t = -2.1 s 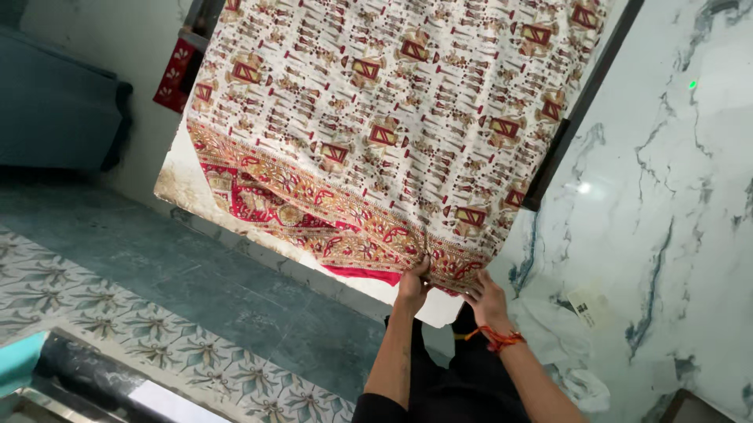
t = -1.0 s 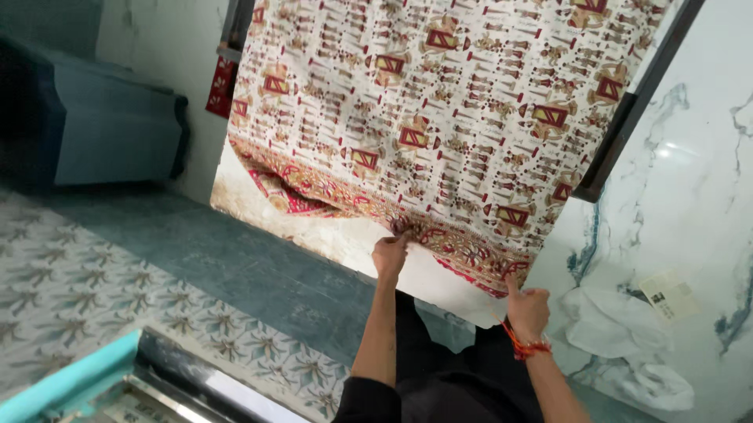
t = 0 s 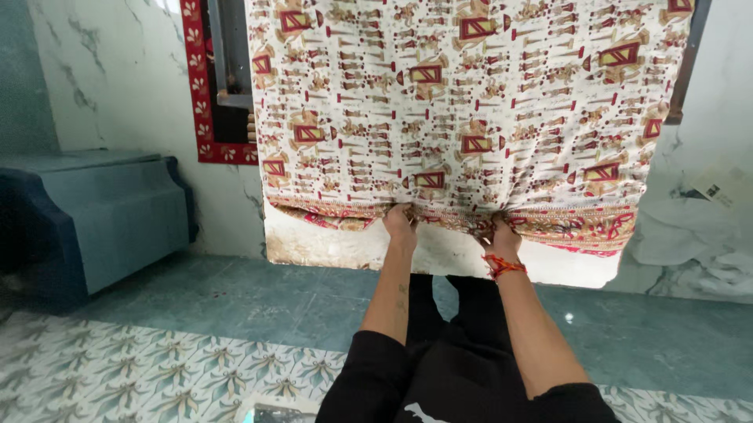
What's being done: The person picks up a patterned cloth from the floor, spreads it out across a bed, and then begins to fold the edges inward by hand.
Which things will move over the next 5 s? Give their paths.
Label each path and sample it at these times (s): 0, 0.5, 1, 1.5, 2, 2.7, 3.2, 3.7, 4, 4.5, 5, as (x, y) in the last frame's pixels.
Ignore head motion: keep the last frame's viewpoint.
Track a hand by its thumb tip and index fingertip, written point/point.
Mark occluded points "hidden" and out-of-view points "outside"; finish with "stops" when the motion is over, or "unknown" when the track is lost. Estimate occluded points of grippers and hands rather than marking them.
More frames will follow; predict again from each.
cream and red patterned bedsheet: (461, 112) (463, 116) (451, 93) (472, 58) (461, 95) (443, 112) (440, 76) (457, 68) (458, 70) (452, 40) (454, 33)
left hand: (406, 202)/(405, 204) (338, 207)/(340, 206) (320, 177)/(334, 191) (323, 179)/(332, 173) (317, 195)/(333, 187) (312, 199)/(326, 188) (334, 211)/(348, 205) (364, 213)/(385, 219) (430, 206)/(447, 217) (511, 228)/(520, 229) (545, 240)/(541, 241)
right hand: (495, 217)/(492, 219) (441, 229)/(419, 233) (394, 194)/(392, 201) (422, 192)/(414, 196) (400, 213)/(393, 210) (544, 233)/(539, 227) (471, 228)/(466, 226) (493, 235)/(484, 230) (599, 231)/(589, 231) (576, 234)/(573, 248) (567, 238)/(575, 252)

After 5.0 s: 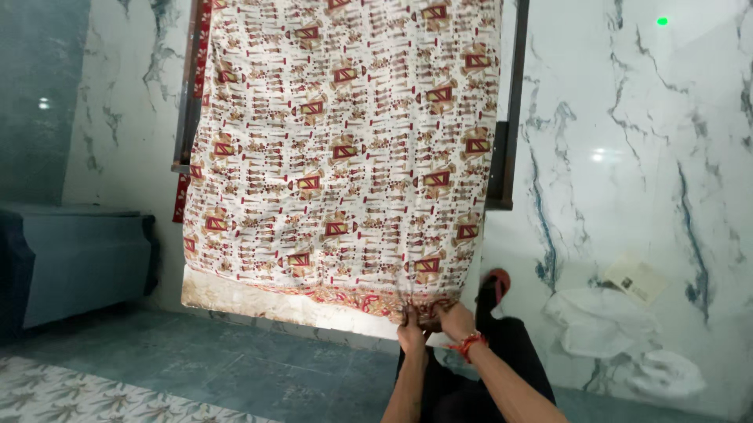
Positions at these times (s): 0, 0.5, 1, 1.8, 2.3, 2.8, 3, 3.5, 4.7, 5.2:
cream and red patterned bedsheet: (341, 147) (306, 167) (306, 167) (306, 167) outside outside outside outside outside outside
left hand: (411, 304)/(417, 307) (520, 262)/(518, 275) (595, 107)/(590, 118) outside outside outside outside outside outside outside
right hand: (434, 305)/(446, 319) (517, 258)/(518, 271) (611, 102)/(605, 108) outside outside outside outside outside outside outside

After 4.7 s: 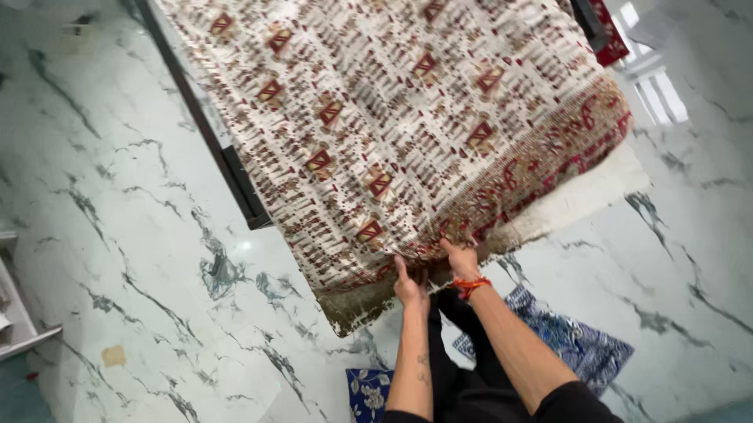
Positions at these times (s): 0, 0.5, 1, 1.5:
cream and red patterned bedsheet: (394, 118) (383, 89) (395, 86) (419, 131)
left hand: (397, 256)/(405, 254) (528, 162)/(534, 174) (532, 178)/(524, 198) (500, 208)/(501, 223)
right hand: (440, 239)/(446, 241) (588, 124)/(583, 147) (580, 154)/(583, 160) (596, 165)/(588, 178)

